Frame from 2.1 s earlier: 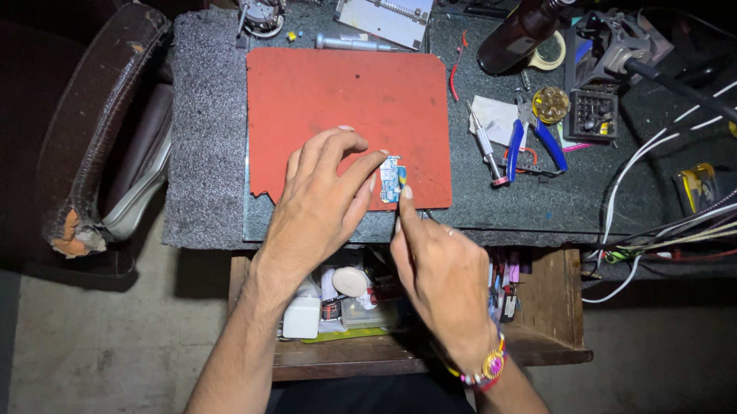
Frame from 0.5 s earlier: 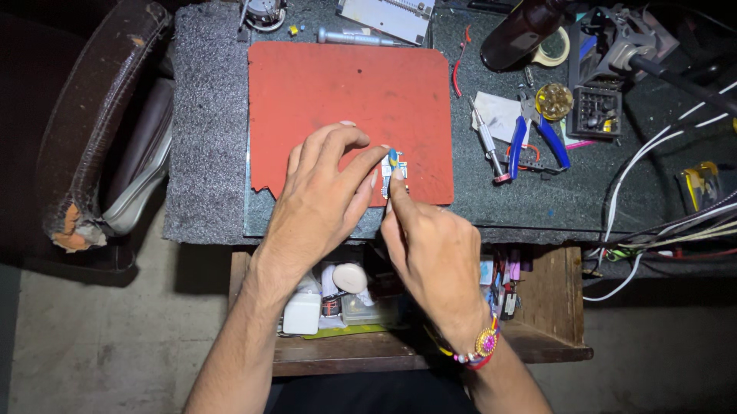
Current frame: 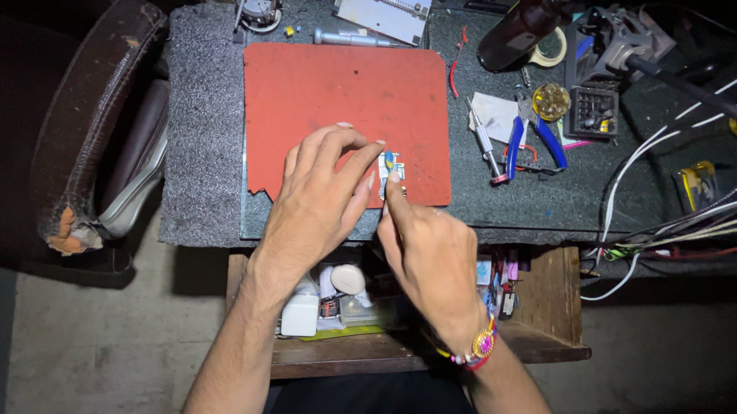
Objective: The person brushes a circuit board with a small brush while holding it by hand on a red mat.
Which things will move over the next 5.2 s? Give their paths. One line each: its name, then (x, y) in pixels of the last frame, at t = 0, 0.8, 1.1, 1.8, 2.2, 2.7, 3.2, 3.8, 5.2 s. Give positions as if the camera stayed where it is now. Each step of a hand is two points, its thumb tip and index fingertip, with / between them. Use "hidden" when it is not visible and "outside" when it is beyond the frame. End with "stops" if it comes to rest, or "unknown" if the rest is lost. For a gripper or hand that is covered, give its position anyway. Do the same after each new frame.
small blue and yellow brush: (390, 164) (392, 177) (389, 169) (380, 164) (380, 176) (382, 183) (390, 170) (387, 167) (385, 176)
right hand: (387, 215)/(390, 176) (391, 234)/(393, 187) (386, 225)/(389, 180) (382, 218)/(381, 176) (384, 233)/(385, 187) (394, 237)/(388, 195) (396, 225)/(392, 181) (389, 220)/(389, 180) (393, 231)/(388, 190)

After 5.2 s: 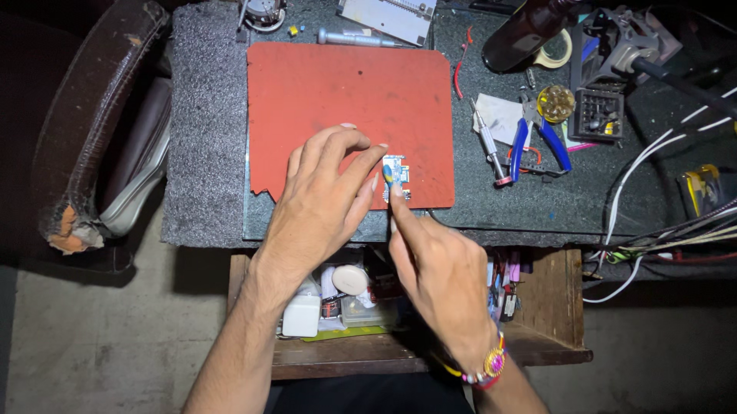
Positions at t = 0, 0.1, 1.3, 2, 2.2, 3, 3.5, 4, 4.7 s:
small blue and yellow brush: (389, 177) (392, 184) (400, 174) (403, 164) (409, 181) (408, 172) (404, 178) (399, 178) (396, 160)
right hand: (397, 233)/(392, 191) (398, 238)/(395, 199) (398, 228)/(399, 187) (402, 216)/(404, 178) (405, 235)/(411, 188) (408, 224)/(408, 186) (403, 231)/(403, 187) (399, 229)/(399, 192) (393, 210)/(397, 179)

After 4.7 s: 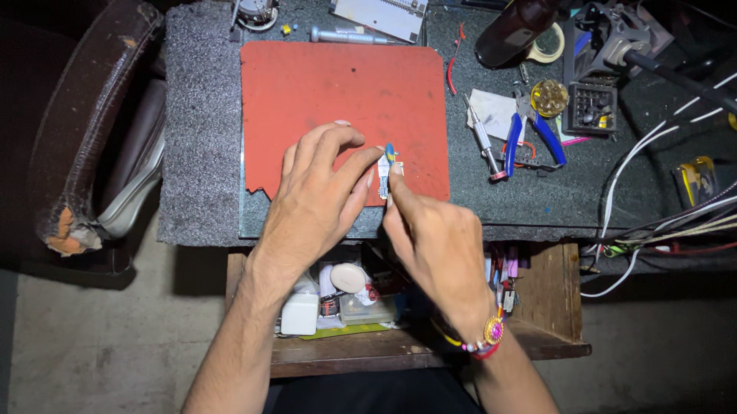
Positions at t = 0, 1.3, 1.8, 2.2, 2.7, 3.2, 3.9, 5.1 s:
small blue and yellow brush: (391, 156) (399, 169) (398, 160) (398, 160) (399, 174) (402, 176) (400, 169) (392, 194)
right hand: (389, 206)/(393, 175) (394, 221)/(399, 181) (396, 213)/(399, 172) (396, 211)/(398, 175) (395, 224)/(398, 185) (400, 229)/(401, 190) (398, 223)/(401, 182) (389, 250)/(392, 205)

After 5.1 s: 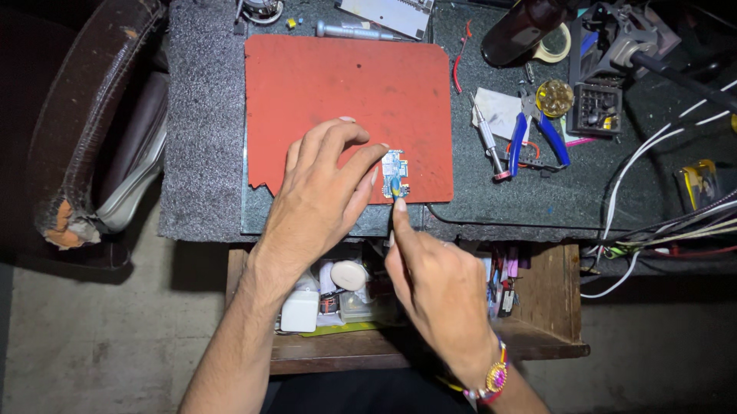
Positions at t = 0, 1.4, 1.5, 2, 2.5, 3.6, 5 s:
small blue and yellow brush: (396, 191) (392, 187) (393, 198) (389, 176) (414, 149) (395, 171) (397, 167)
left hand: (373, 181)/(377, 150) (373, 178)/(377, 150) (372, 181)/(378, 150) (372, 181)/(376, 150) (410, 217)/(407, 199) outside (422, 248)/(447, 244)
right hand: (393, 247)/(396, 202) (394, 247)/(394, 197) (394, 258)/(396, 208) (398, 227)/(395, 191) (444, 164)/(430, 142) (417, 173)/(410, 163) (414, 170)/(410, 160)

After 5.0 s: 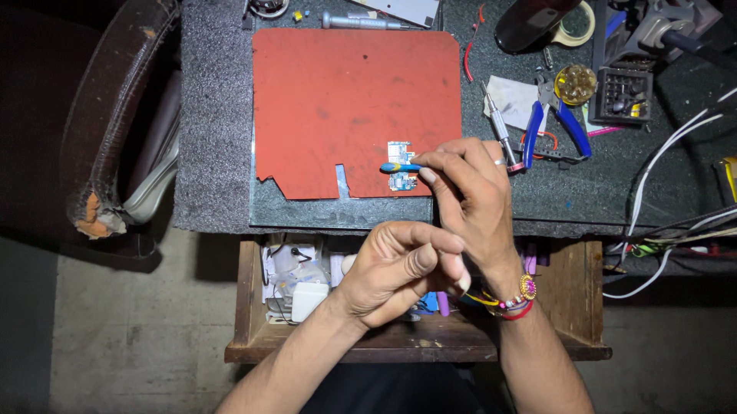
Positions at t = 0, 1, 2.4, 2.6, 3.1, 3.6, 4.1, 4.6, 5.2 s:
small blue and yellow brush: (407, 168) (418, 167) (416, 167) (406, 172) (420, 173) (412, 180) (413, 175) (420, 161) (427, 146)
left hand: (427, 253)/(454, 249) (103, 244)/(105, 256) (400, 193)/(390, 133) (398, 189)/(390, 134) (385, 186)/(390, 135) (376, 178)/(387, 138) (375, 174)/(386, 137) stops
right hand: (425, 171)/(420, 160) (440, 170)/(432, 160) (455, 180)/(430, 162) (445, 185)/(420, 167) (471, 198)/(437, 173) (457, 194)/(425, 179) (459, 189)/(430, 174) (472, 186)/(434, 161) (463, 165)/(439, 150)

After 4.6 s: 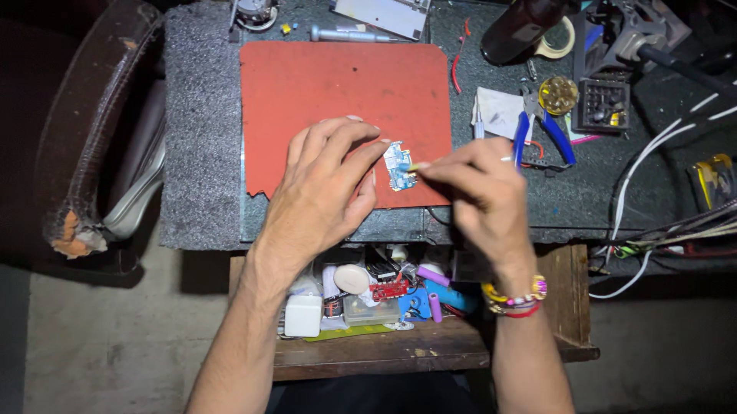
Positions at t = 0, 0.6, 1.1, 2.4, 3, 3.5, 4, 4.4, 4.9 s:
small blue and yellow brush: (411, 168) (418, 153) (419, 142) (413, 158) (403, 164) (564, 111) (581, 112) (555, 133) (421, 153)
silver precision screwdriver with red cap: (479, 129) (479, 129) (479, 129) (479, 129) (479, 129) (479, 129) (493, 92) (500, 73) (466, 30)
left hand: (369, 182)/(379, 145) (372, 179)/(381, 144) (403, 194)/(379, 137) (375, 176)/(386, 140) (375, 176)/(388, 150) (411, 187)/(426, 161) (493, 150)/(489, 144) (480, 63)/(482, 56) (386, 178)/(381, 142)
right hand: (463, 191)/(425, 167) (454, 170)/(430, 156) (458, 163)/(432, 142) (467, 176)/(432, 154) (460, 179)/(425, 162) (576, 120)/(575, 105) (599, 115)/(599, 95) (582, 123)/(573, 105) (449, 163)/(440, 151)

